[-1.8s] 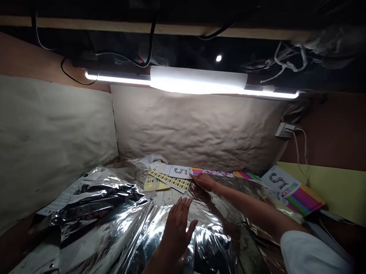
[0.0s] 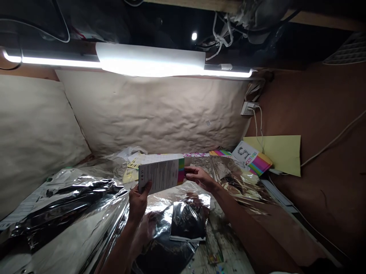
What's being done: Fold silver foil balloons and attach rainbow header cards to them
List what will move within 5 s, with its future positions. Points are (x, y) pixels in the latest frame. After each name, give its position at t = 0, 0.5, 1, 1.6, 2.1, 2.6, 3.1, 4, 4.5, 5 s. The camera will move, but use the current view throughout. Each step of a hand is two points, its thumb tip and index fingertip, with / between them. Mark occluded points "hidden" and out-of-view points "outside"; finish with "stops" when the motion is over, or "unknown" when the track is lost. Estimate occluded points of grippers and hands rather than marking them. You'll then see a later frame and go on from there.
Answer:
white balloon card sleeve with rainbow header: (162, 175) (170, 176) (168, 180) (153, 186) (169, 199) (174, 207) (169, 196) (161, 191) (170, 184) (174, 231)
small folded silver foil balloon: (189, 221) (189, 221) (189, 221) (189, 221) outside (210, 204) (198, 189) hidden hidden hidden
left hand: (153, 183)/(152, 182) (159, 183)/(157, 179) (172, 200)/(176, 174) (165, 198)/(166, 172) (169, 220)/(172, 181) (177, 236)/(181, 187) (176, 217)/(177, 180) (176, 205)/(177, 179) (182, 199)/(155, 171) (172, 198)/(173, 196)
right hand: (186, 176)/(182, 170) (188, 180)/(182, 176) (183, 181)/(176, 180) (179, 194)/(174, 183) outside/(205, 273) (220, 209)/(205, 203) (210, 200)/(199, 184) (176, 191)/(172, 194) (183, 181)/(193, 164) (181, 198)/(181, 195)

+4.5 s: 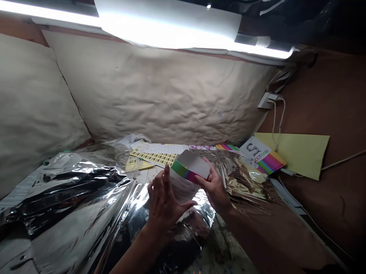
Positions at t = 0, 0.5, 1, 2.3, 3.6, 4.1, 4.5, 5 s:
white balloon card sleeve with rainbow header: (183, 181) (185, 232) (187, 235) (194, 244) (182, 246) (180, 244) (183, 234) (180, 241)
left hand: (193, 197)/(165, 165) (180, 193)/(181, 191) (175, 193)/(178, 193) (180, 214)/(185, 210) (195, 207)/(193, 209) (194, 206)/(192, 206) (192, 203)/(189, 202) (191, 208)/(186, 211)
right hand: (196, 178)/(205, 159) (191, 194)/(190, 191) (192, 193)/(192, 193) (192, 208)/(187, 208) (197, 207)/(188, 199) (196, 206)/(186, 196) (199, 198)/(192, 199) (197, 209)/(189, 206)

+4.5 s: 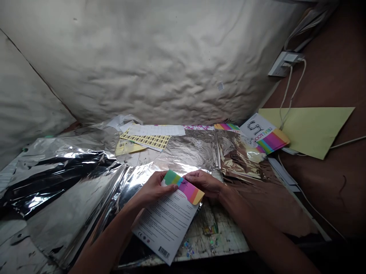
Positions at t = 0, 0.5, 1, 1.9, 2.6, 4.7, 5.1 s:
white balloon card sleeve with rainbow header: (169, 215) (167, 221) (169, 222) (169, 224) (173, 216) hidden (41, 153)
large silver foil balloon: (63, 177) (63, 177) (63, 177) (63, 177) (63, 177) (63, 177) (73, 193)
left hand: (179, 186)/(178, 185) (180, 190)/(175, 193) (182, 191)/(179, 193) (183, 190)/(181, 191) (180, 183)/(177, 186) unknown
right hand: (188, 181)/(181, 181) (184, 191)/(178, 188) (187, 191)/(180, 183) (184, 189)/(177, 180) (183, 183)/(179, 178) (138, 179)/(135, 175) (71, 160)/(74, 148)

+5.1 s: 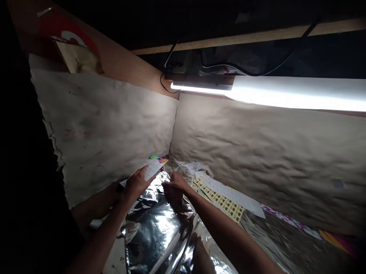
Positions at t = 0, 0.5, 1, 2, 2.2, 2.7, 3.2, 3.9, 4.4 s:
white balloon card sleeve with rainbow header: (152, 167) (147, 169) (143, 171) (133, 177) stops
large silver foil balloon: (154, 213) (169, 212) (157, 218) (171, 227) (182, 228) (239, 267) outside outside outside
left hand: (154, 175)/(147, 165) (149, 173)/(148, 165) (145, 170)/(142, 170) (181, 182)/(178, 179) (183, 176)/(178, 162) (191, 241)/(190, 215) (179, 231)/(178, 209) outside unknown
right hand: (165, 183)/(168, 174) (190, 178)/(189, 180) (165, 185)/(165, 176) (174, 154)/(175, 153) (206, 163)/(205, 169) (317, 269)/(311, 270) outside unknown

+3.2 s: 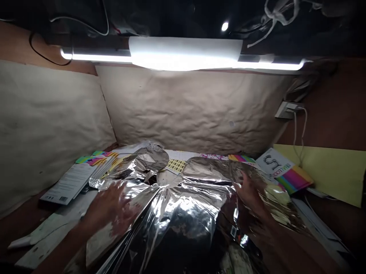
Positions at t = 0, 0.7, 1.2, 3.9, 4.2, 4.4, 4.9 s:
large silver foil balloon: (174, 202) (198, 203) (238, 228) (244, 217) (198, 187) (183, 206) (176, 231)
left hand: (128, 201)/(127, 186) (165, 249)/(180, 232) outside (262, 191)/(253, 199) (169, 188)/(166, 192) (159, 222)/(157, 226) (136, 237)/(130, 233)
right hand: (234, 181)/(237, 170) (347, 272)/outside outside outside/(310, 257) unknown

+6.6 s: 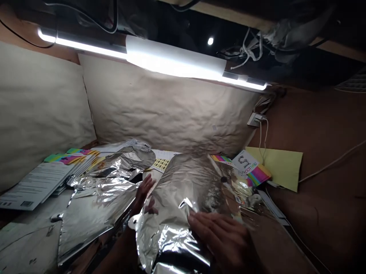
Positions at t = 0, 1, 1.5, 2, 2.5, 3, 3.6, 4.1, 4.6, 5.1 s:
large silver foil balloon: (183, 209) (185, 185) (188, 189) (187, 187) (185, 173) (178, 210) (185, 226) (182, 222) (182, 205) (187, 205)
left hand: (158, 201)/(158, 186) (169, 177)/(164, 171) (175, 202)/(173, 185) (172, 196)/(170, 178) (173, 165)/(177, 162) (164, 243)/(171, 244) (163, 234)/(168, 221) (165, 227)/(167, 219) unknown
right hand: (202, 237)/(184, 218) (203, 175)/(203, 178) (194, 176)/(194, 169) (190, 168)/(195, 168) (207, 165)/(205, 166) (202, 232)/(196, 234) (206, 251)/(200, 217) (214, 255)/(203, 245) (197, 194)/(205, 205) (199, 193)/(198, 192)

